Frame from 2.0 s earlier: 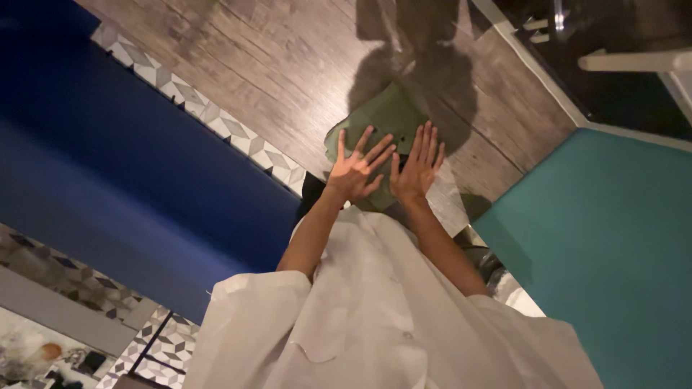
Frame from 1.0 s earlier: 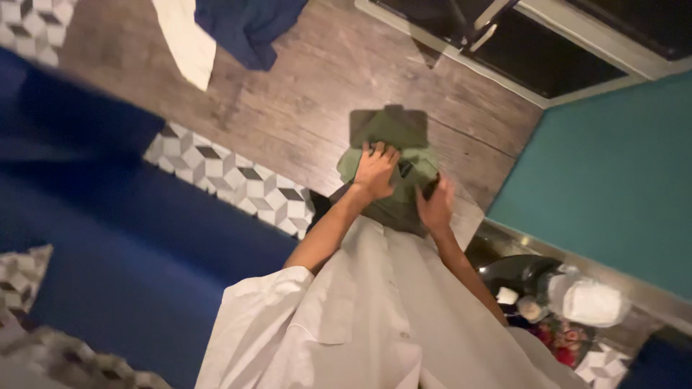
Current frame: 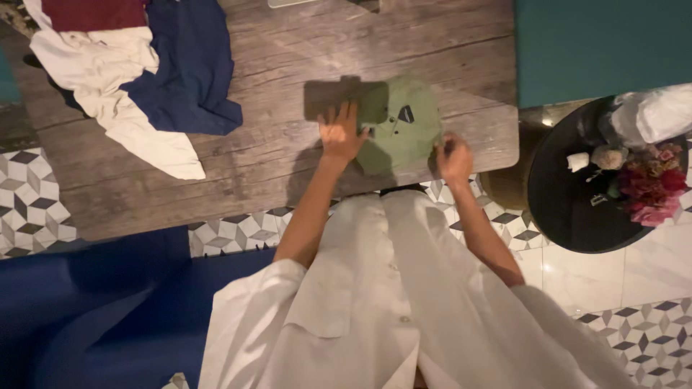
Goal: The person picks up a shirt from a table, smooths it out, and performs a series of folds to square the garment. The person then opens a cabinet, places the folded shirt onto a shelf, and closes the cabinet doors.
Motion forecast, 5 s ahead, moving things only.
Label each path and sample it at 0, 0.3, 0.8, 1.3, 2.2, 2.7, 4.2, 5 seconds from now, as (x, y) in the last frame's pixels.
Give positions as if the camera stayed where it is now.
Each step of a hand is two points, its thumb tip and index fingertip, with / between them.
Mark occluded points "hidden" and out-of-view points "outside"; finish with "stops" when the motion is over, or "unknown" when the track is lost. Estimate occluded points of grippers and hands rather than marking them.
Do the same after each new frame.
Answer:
green collared shirt: (397, 125) (393, 134) (395, 130) (393, 129) (391, 127) (389, 128) (386, 104) (394, 115)
left hand: (368, 131)/(353, 101) (377, 159)/(351, 147) (359, 124)/(346, 117) (358, 124)/(343, 97) (360, 120)/(357, 95) (357, 115)/(356, 98) (378, 137)/(369, 107) (390, 142)/(377, 111)
right hand: (438, 145)/(446, 139) (432, 92)/(433, 85) (410, 107)/(414, 89) (416, 100)/(419, 91) (416, 106)/(417, 98) (416, 102)/(420, 91) (387, 135)/(412, 98) (394, 145)/(407, 112)

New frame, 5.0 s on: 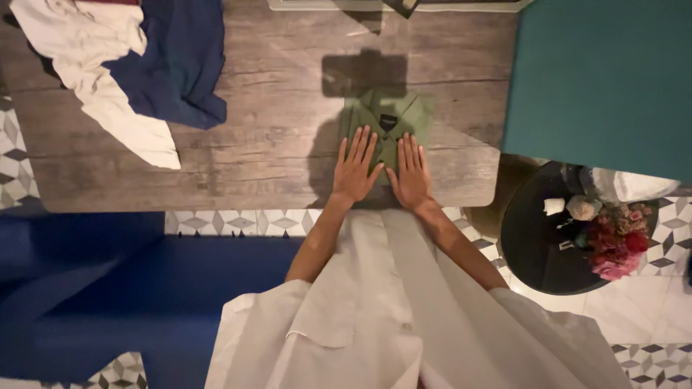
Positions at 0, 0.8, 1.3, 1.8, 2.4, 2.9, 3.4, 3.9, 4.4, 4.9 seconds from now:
green collared shirt: (386, 138) (402, 143) stops
left hand: (383, 163)/(374, 132) (374, 169)/(374, 141) (375, 164)/(376, 136) (372, 164)/(373, 135) (382, 74)/(345, 31) (425, 53)/outside (429, 60)/outside (357, 100)/(305, 66) (230, 116)/(198, 107) (172, 100)/(143, 84)
right hand: (386, 167)/(403, 137) (410, 160)/(427, 136) (411, 161)/(429, 134) (417, 156)/(430, 130) (455, 60)/outside outside outside (524, 91)/(590, 66) (634, 122)/(687, 117) (652, 127)/(620, 112)

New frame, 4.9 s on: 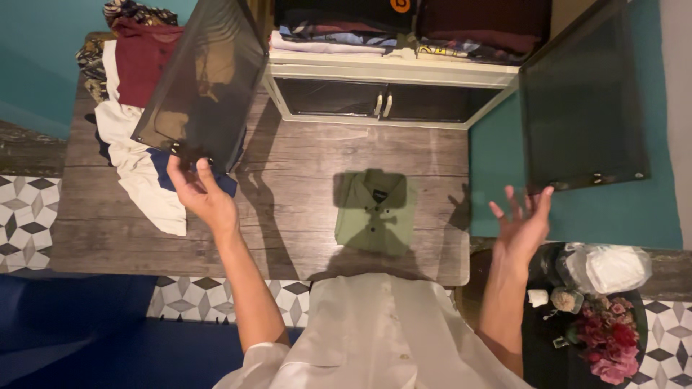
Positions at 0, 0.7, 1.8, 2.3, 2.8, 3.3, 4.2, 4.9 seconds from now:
green collared shirt: (374, 213) (374, 213) (380, 216) (392, 200) (392, 178) (386, 150) outside outside
left hand: (201, 159)/(182, 147) (207, 170)/(213, 166) (366, 223)/(358, 211) (365, 206)/(361, 187) (367, 186)/(365, 168) (360, 172)/(361, 146) outside outside
right hand: (551, 194)/(533, 186) (460, 195)/(457, 191) (397, 225)/(404, 214) (414, 220)/(423, 193) (410, 210)/(425, 182) (403, 195)/(420, 167) (502, 5)/outside outside

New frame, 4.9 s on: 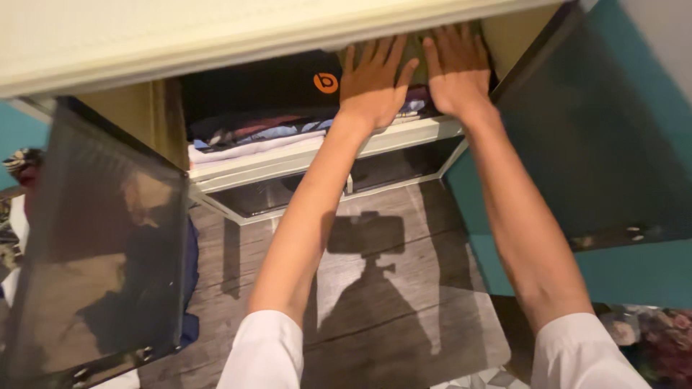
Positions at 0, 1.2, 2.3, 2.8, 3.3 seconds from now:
green collared shirt: (416, 59) (417, 120) hidden hidden hidden
dark translucent cabinet door: (99, 249) (130, 242) (232, 151) (226, 159) (228, 151)
dark translucent cabinet door: (589, 140) (536, 177) (445, 118) (455, 118) (447, 110)
left hand: (413, 66)/(401, 30) outside (317, 163)/(283, 118) (322, 165)/(295, 125) (289, 189)/(294, 129)
right hand: (430, 47)/(436, 22) (639, 294)/(676, 275) (339, 177)/(344, 115) (330, 169)/(353, 112) (356, 155)/(342, 112)

